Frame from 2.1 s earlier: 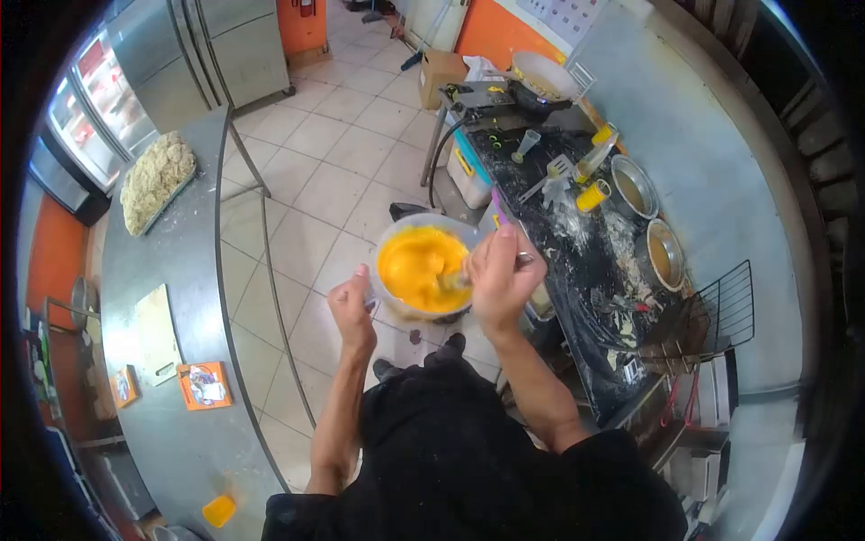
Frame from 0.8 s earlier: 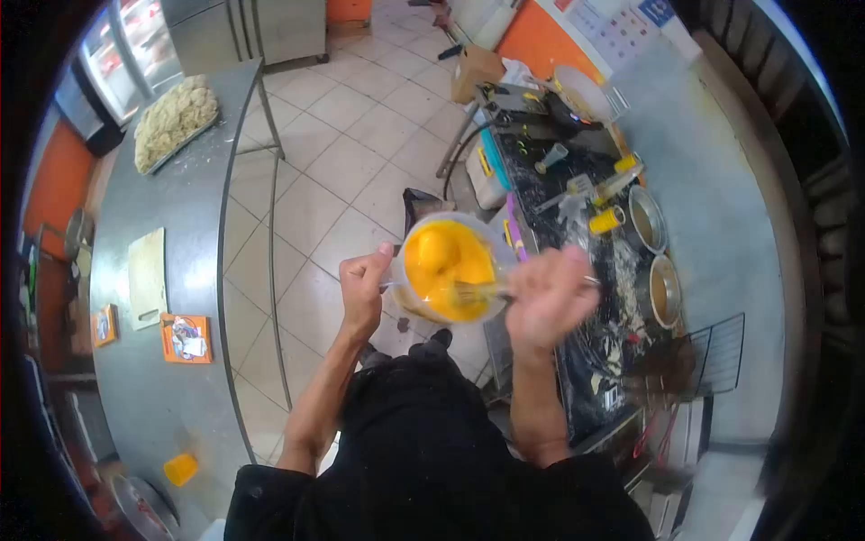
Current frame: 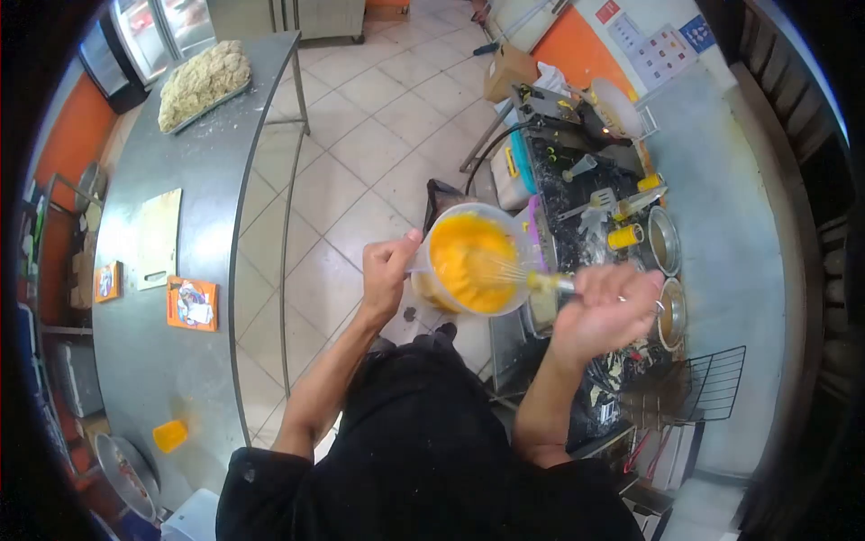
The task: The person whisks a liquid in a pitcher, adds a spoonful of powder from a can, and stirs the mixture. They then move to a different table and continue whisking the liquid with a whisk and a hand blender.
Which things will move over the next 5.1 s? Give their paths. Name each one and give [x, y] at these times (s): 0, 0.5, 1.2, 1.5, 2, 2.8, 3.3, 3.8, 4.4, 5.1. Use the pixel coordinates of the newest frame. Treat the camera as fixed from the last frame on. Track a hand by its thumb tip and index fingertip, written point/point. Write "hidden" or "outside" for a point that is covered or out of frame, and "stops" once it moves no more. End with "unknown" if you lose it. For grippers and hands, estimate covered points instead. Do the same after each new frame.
clear plastic pitcher: [472, 261] [464, 259] [463, 262] [466, 262] [420, 276] [436, 269] [448, 278] [447, 277] [443, 273] [452, 266]
metal whisk: [543, 281] [533, 275] [531, 290] [522, 288] [469, 294] [476, 279] [483, 288] [483, 285] [496, 293] [490, 284]
left hand: [415, 229]/[411, 268] [404, 232]/[398, 273] [402, 233]/[396, 273] [404, 236]/[401, 276] [363, 258]/[370, 292] [374, 248]/[380, 284] [392, 248]/[396, 283] [387, 252]/[392, 288] [382, 248]/[381, 287] [381, 240]/[379, 280]
right hand: [637, 260]/[606, 289] [637, 255]/[599, 286] [622, 255]/[595, 287] [617, 259]/[585, 288] [575, 252]/[542, 294] [581, 249]/[551, 281] [599, 264]/[562, 298] [572, 246]/[544, 276] [575, 244]/[551, 279] [575, 240]/[549, 274]

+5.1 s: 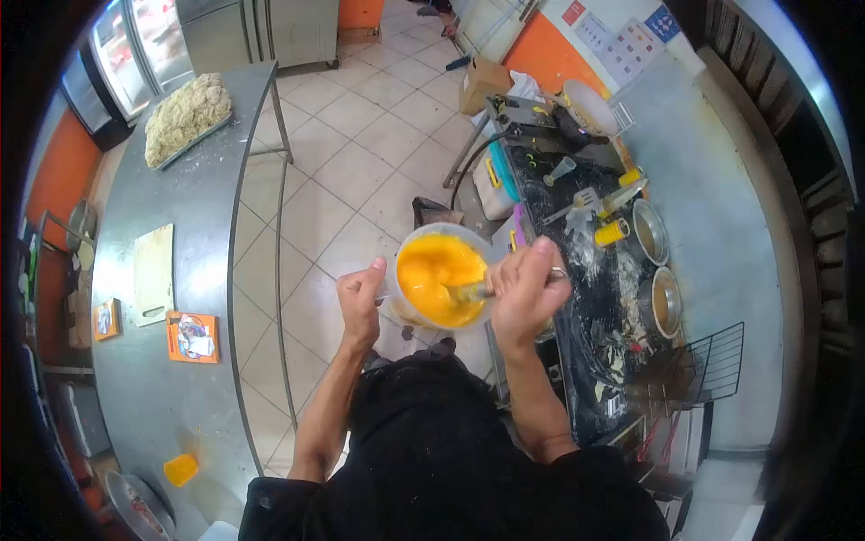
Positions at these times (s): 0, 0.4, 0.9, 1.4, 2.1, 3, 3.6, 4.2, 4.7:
clear plastic pitcher: [443, 277] [430, 274] [430, 264] [443, 267] [441, 273] [290, 340] [184, 418] [199, 435] [203, 452]
metal whisk: [480, 289] [500, 279] [496, 267] [507, 269] [504, 279] [289, 339] [158, 403] [159, 420] [165, 423]
left hand: [373, 259]/[375, 297] [367, 256]/[366, 291] [367, 245]/[367, 283] [383, 242]/[386, 278] [384, 243]/[384, 283] [233, 352]/[263, 375] [196, 473]/[213, 453] [237, 495]/[239, 469] [241, 508]/[241, 484]
right hand: [556, 238]/[535, 274] [592, 238]/[566, 272] [577, 215]/[552, 248] [600, 228]/[573, 260] [609, 235]/[577, 272] [262, 208]/[274, 256] [88, 356]/[121, 365] [94, 397]/[119, 403] [92, 390]/[125, 395]

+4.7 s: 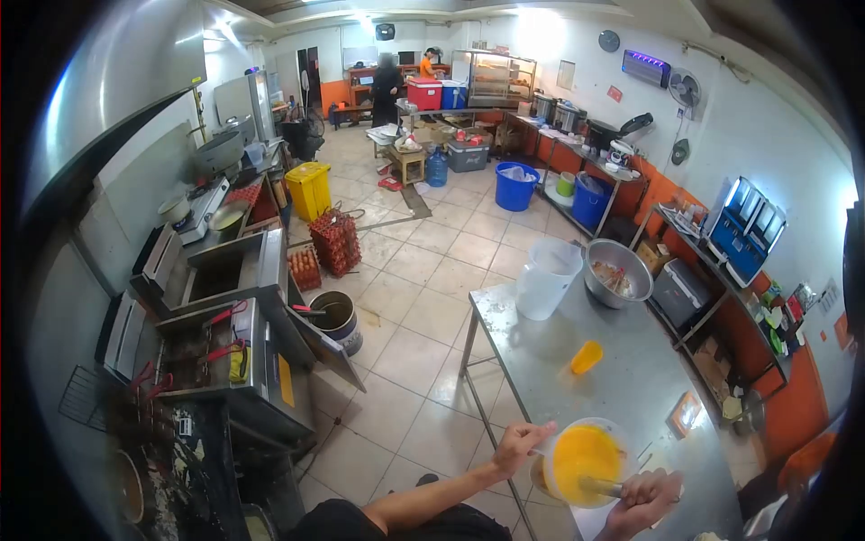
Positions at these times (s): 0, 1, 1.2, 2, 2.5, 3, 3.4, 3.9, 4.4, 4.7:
clear plastic pitcher: [582, 463] [530, 421] [520, 410] [512, 402] [489, 464] outside hidden hidden hidden hidden
metal whisk: [616, 490] [551, 439] [538, 422] [542, 387] [534, 420] outside outside hidden hidden hidden
left hand: [547, 423]/[548, 445] [490, 384]/[490, 407] [478, 377]/[476, 401] [454, 391]/[458, 416] [433, 495]/[441, 502] outside unknown
right hand: [682, 475]/[652, 490] [620, 415]/[598, 433] [607, 397]/[587, 416] [587, 336]/[580, 359] [537, 391]/[529, 384] outside outside outside unknown

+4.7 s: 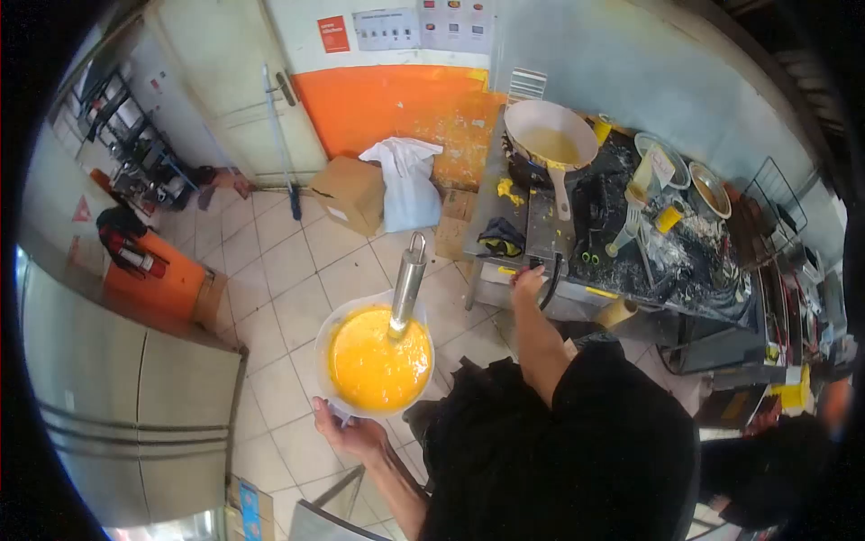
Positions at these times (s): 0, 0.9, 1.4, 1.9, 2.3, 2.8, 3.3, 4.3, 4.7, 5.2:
clear plastic pitcher: [377, 357] [292, 285] [325, 313] [302, 314] [289, 309] [288, 325] [296, 328] [298, 349] [296, 359] [307, 352]
metal whisk: [407, 291] [351, 278] [254, 345] [209, 329] [193, 321] [192, 337] [208, 365] [225, 379] [220, 394] [234, 402]
left hand: [311, 403]/[324, 390] [233, 260]/[252, 258] [269, 276]/[289, 279] [261, 272]/[266, 285] [247, 266]/[261, 273] [250, 272]/[260, 281] [258, 275]/[271, 283] [263, 286]/[270, 295] [263, 292]/[269, 301] [268, 289]/[285, 297]
right hand: [542, 260]/[524, 265] [449, 301]/[437, 290] [276, 291]/[272, 311] [216, 300]/[225, 327] [202, 301]/[209, 327] [210, 318]/[213, 340] [222, 345]/[228, 353] [242, 363]/[244, 353] [238, 397]/[239, 381] [257, 405]/[260, 378]

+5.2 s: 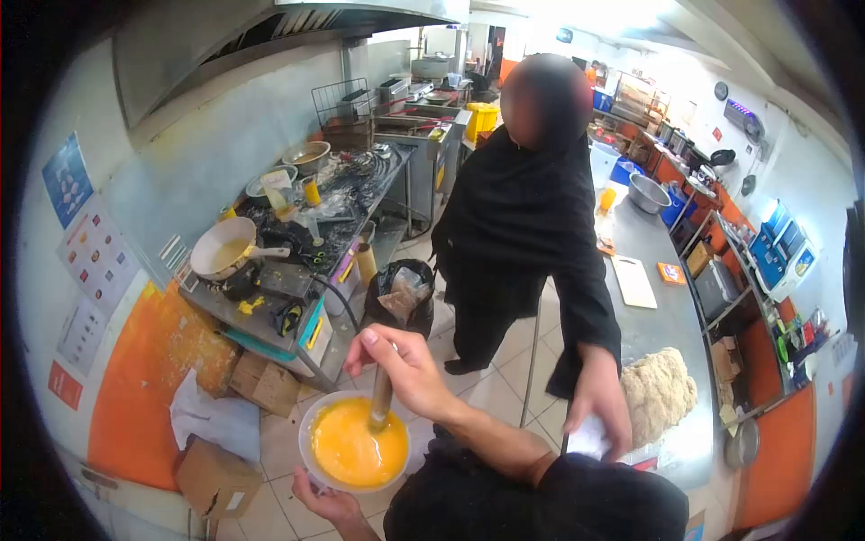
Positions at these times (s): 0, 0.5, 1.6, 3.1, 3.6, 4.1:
clear plastic pitcher: [355, 441] [338, 435] [281, 460] [291, 449] [305, 438] [335, 422]
metal whisk: [381, 398] [356, 401] [223, 448] [252, 429] [278, 428] [339, 409]
left hand: [292, 470]/[302, 459] [276, 464]/[284, 452] [242, 496]/[244, 481] [250, 496]/[252, 484] [255, 476]/[270, 482] [274, 454]/[289, 463]
right hand: [369, 330]/[353, 357] [343, 337]/[328, 364] [171, 384]/[185, 409] [221, 372]/[245, 404] [278, 347]/[299, 395] [347, 338]/[359, 380]

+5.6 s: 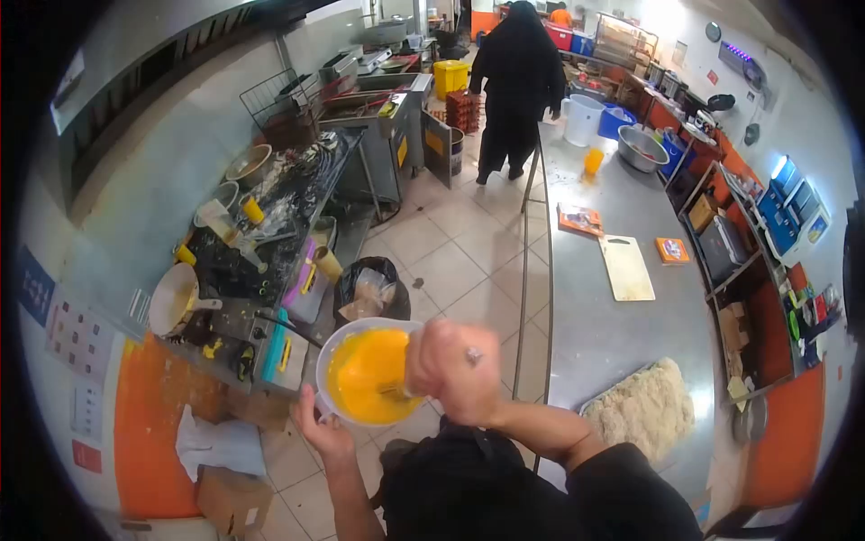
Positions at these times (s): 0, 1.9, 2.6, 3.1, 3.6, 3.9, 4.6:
clear plastic pitcher: [372, 372] [346, 267] [311, 242] [334, 207] [344, 186] [330, 192] [370, 201]
metal whisk: [408, 388] [362, 221] [347, 213] [357, 185] [364, 161] [343, 164] [399, 128]
left hand: [304, 387]/[310, 390] [293, 281]/[300, 277] [263, 244]/[272, 262] [288, 222]/[302, 220] [296, 197]/[311, 208] [286, 206]/[296, 207] [336, 202]/[333, 201]
right hand: [458, 303]/[443, 353] [375, 176]/[373, 173] [377, 87]/[367, 82] [457, 113]/[449, 116] [505, 48]/[489, 34] outside [396, 98]/[396, 118]

